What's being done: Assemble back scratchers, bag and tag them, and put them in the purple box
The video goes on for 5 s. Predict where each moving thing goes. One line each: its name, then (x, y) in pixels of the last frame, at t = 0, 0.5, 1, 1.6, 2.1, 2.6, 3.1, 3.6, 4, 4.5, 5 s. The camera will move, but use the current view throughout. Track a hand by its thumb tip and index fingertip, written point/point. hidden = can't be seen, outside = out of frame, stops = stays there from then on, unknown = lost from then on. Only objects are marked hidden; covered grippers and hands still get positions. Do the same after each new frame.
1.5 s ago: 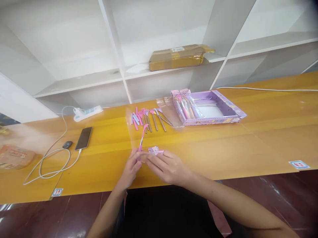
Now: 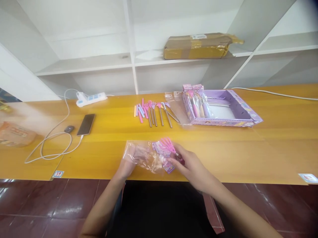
pink back scratcher with metal shaft: (175, 153) (170, 160) (181, 152) (171, 154) (170, 156) (165, 161) (165, 156) (157, 157) (147, 150) (140, 150) (141, 151)
clear plastic bag: hidden (141, 162) (133, 158) (133, 151) (132, 150) (138, 156) (135, 150) (139, 151) (135, 144) (132, 146) (136, 143)
right hand: (168, 159)/(164, 151) (166, 163)/(157, 158) (168, 154)/(163, 156) (173, 154)/(173, 162) (171, 154)/(174, 165) (164, 160)/(161, 154) (170, 159)/(173, 165) (161, 160)/(166, 168) (170, 158)/(171, 166) (162, 161)/(161, 166) (161, 172)/(161, 169)

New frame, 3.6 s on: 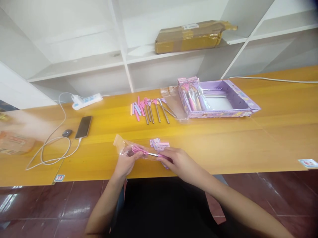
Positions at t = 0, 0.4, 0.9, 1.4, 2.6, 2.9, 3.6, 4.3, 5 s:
pink back scratcher with metal shaft: (153, 155) (143, 148) (137, 149) (138, 150) (136, 143) (138, 144) (134, 140) (134, 138) (139, 141)
clear plastic bag: (136, 150) (131, 144) (128, 145) (132, 143) (135, 141) (137, 141) (133, 138) (133, 136) (137, 136)
left hand: (143, 151)/(141, 150) (129, 143)/(129, 144) (141, 150)/(140, 148) (140, 150)/(141, 149) (153, 167)/(154, 165) (154, 167)/(155, 164) (150, 158)/(150, 158) (150, 155)/(149, 154) (152, 165)/(150, 155)
right hand: (157, 157)/(163, 165) (166, 155)/(168, 162) (158, 159)/(158, 163) (158, 170)/(158, 166) (153, 170)/(147, 154) (154, 169)/(148, 150) (159, 168)/(149, 154) (157, 164)/(152, 164) (155, 160)/(156, 161)

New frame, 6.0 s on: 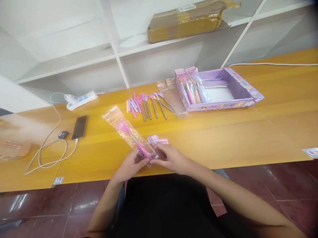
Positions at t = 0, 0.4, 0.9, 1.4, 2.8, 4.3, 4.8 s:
pink back scratcher with metal shaft: (135, 141) (137, 145) (139, 145) (140, 148) (138, 167) (142, 170) (144, 169)
clear plastic bag: (130, 136) (132, 139) (134, 139) (136, 141) (138, 164) (143, 165) (144, 164)
pink and purple paper tag: hidden hidden hidden hidden (168, 152) (145, 127) (144, 127)
left hand: (150, 159)/(152, 150) (153, 163)/(155, 162) (152, 163)/(154, 162) (146, 168)/(149, 165) (131, 143)/(129, 146) (144, 153)/(139, 138) (145, 154)/(135, 132)
right hand: (149, 163)/(155, 157) (150, 164)/(154, 165) (153, 156)/(157, 164) (154, 168)/(155, 173) (176, 146)/(169, 156) (147, 130)/(145, 128) (150, 127)/(146, 124)

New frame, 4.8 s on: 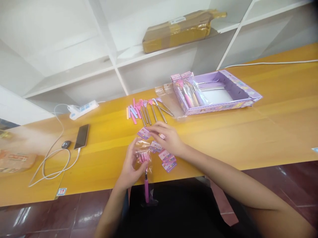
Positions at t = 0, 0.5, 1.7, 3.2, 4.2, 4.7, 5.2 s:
pink and purple paper tag: (144, 134) (145, 136) (147, 134) (145, 136) (146, 142) stops
left hand: (147, 160)/(136, 139) (145, 164)/(137, 138) (148, 164)/(150, 149) (148, 164)/(135, 138) (147, 165)/(138, 139) (147, 166)/(140, 142) unknown
right hand: (150, 134)/(145, 131) (150, 135)/(150, 134) (150, 135)/(152, 134) (148, 137)/(153, 136) (150, 142)/(150, 140) (150, 143)/(147, 141) (151, 137)/(147, 139)

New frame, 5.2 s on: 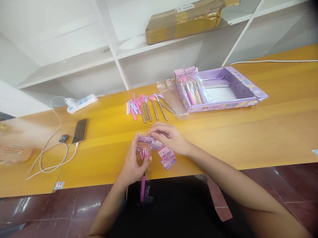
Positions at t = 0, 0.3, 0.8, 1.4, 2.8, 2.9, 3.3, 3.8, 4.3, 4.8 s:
right hand: (151, 134)/(147, 136) (151, 134)/(147, 136) (152, 133)/(147, 135) (152, 132)/(149, 133) (152, 142)/(148, 143) (152, 143)/(148, 144) (150, 145)/(147, 146) (146, 145)/(147, 145) (148, 144)/(144, 143) (151, 143)/(143, 140)

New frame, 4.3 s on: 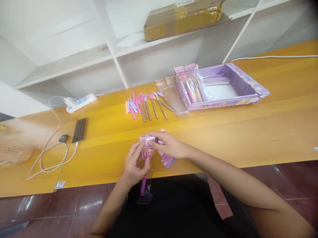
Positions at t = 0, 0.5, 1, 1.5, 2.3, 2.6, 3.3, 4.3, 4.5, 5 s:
pink back scratcher with metal shaft: (145, 172) (145, 172) (144, 166) (143, 160) (196, 68) (187, 86) (184, 88) stops
clear plastic bag: (146, 167) (145, 168) (142, 163) (142, 157) (199, 58) (188, 82) (184, 85) stops
pink and purple paper tag: (147, 141) (146, 141) (129, 136) (134, 127) (211, 13) (185, 62) (176, 68) stops
left hand: (147, 158)/(145, 141) (147, 157)/(144, 141) (138, 150)/(126, 138) (135, 151)/(127, 139) (141, 152)/(138, 141) (141, 152)/(139, 142) (142, 152)/(141, 143) (139, 140)/(144, 138) (130, 110)/(130, 105) (138, 114)/(131, 100)
right hand: (147, 144)/(143, 143) (151, 143)/(142, 139) (146, 168)/(150, 164) (143, 162)/(145, 158) (196, 67)/(200, 68) (189, 83)/(191, 81) (190, 84)/(189, 73) (164, 100)/(166, 103) (159, 105)/(162, 108) (160, 106)/(164, 109)

